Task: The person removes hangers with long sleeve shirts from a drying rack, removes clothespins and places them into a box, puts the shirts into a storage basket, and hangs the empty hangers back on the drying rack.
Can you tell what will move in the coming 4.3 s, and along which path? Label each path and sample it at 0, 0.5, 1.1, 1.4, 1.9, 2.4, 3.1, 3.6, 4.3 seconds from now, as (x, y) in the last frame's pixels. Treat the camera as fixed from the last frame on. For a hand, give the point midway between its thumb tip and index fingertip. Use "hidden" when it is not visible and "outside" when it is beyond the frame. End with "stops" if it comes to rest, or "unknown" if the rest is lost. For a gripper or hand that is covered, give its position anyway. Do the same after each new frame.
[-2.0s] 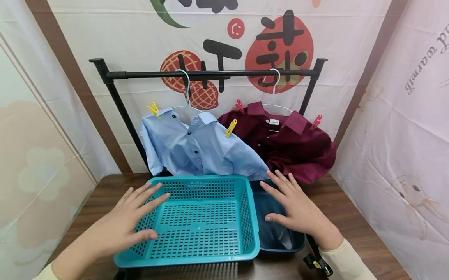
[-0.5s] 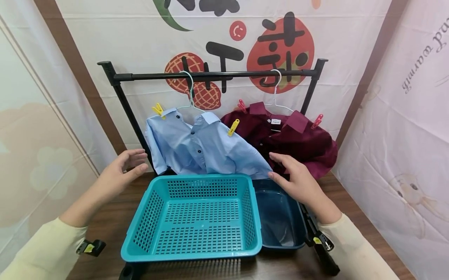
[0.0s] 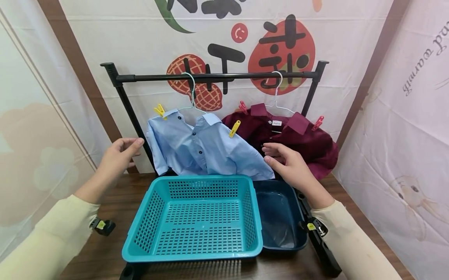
light blue shirt: (204, 149) (204, 149) (204, 149) (204, 149) (203, 148) (203, 148) (205, 147) (208, 143) (210, 135)
mint green wire hanger: (193, 103) (193, 103) (193, 103) (193, 103) (193, 103) (193, 103) (194, 101) (201, 93) (207, 76)
yellow clothespin: (235, 128) (235, 128) (235, 128) (235, 128) (235, 128) (235, 128) (238, 125) (246, 119) (258, 105)
yellow clothespin: (161, 111) (161, 111) (161, 111) (161, 111) (161, 111) (161, 111) (159, 114) (165, 105) (166, 92)
left hand: (132, 140) (126, 127) (124, 116) (128, 115) (129, 120) (131, 123) stops
right hand: (255, 152) (247, 143) (240, 138) (236, 138) (230, 140) (227, 140) (232, 135) (239, 128) (251, 115)

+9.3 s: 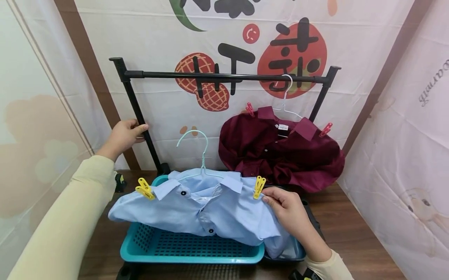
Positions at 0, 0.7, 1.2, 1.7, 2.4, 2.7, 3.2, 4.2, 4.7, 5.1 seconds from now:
mint green wire hanger: (203, 166) (197, 176) (196, 177) (197, 174) (198, 172) (199, 171) (201, 170) (202, 170) (199, 173) (197, 174)
yellow clothespin: (145, 188) (145, 203) (149, 204) (148, 200) (148, 196) (149, 194) (150, 192) (151, 190) (149, 193) (148, 195)
left hand: (139, 127) (139, 127) (137, 128) (133, 134) (122, 156) (119, 167) (125, 190) (138, 202) stops

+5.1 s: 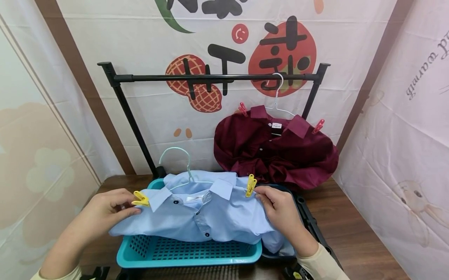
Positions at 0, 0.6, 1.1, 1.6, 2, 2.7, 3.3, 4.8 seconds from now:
yellow clothespin: (251, 185) (248, 187) (252, 195) (252, 196) (255, 196) (272, 184) (279, 181) (273, 208)
right hand: (246, 194) (243, 194) (245, 190) (244, 196) (248, 195) (268, 180) (270, 179) (263, 166)

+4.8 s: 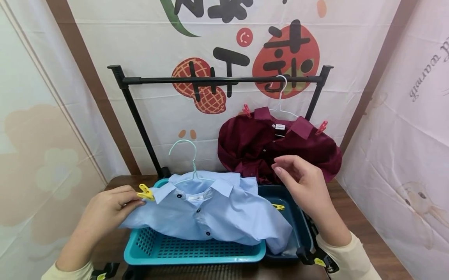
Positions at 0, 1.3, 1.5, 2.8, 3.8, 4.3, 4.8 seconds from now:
light blue shirt: (207, 213) (205, 217) (197, 221) (217, 206) (217, 205) (204, 222) (202, 216)
mint green wire hanger: (195, 171) (196, 163) (196, 169) (196, 172) (196, 171) (196, 160) (190, 142)
yellow clothespin: (146, 192) (148, 195) (144, 194) (144, 188) (138, 184) (144, 173) (174, 170)
right hand: (266, 166) (130, 180) (129, 181) (133, 195) (126, 188) (131, 179) (161, 176)

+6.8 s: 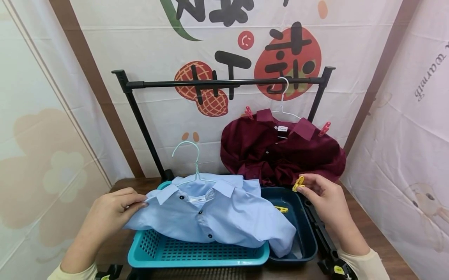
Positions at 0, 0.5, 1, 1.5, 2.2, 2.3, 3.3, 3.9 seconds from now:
yellow clothespin: (298, 184) (297, 199) (286, 214) hidden hidden hidden hidden hidden
left hand: (137, 202) (137, 202) (138, 201) (137, 200) (138, 200) (138, 200) (139, 204) (144, 195)
right hand: (290, 183) (291, 182) (282, 189) (262, 205) (262, 208) (262, 208) (264, 205) (270, 198)

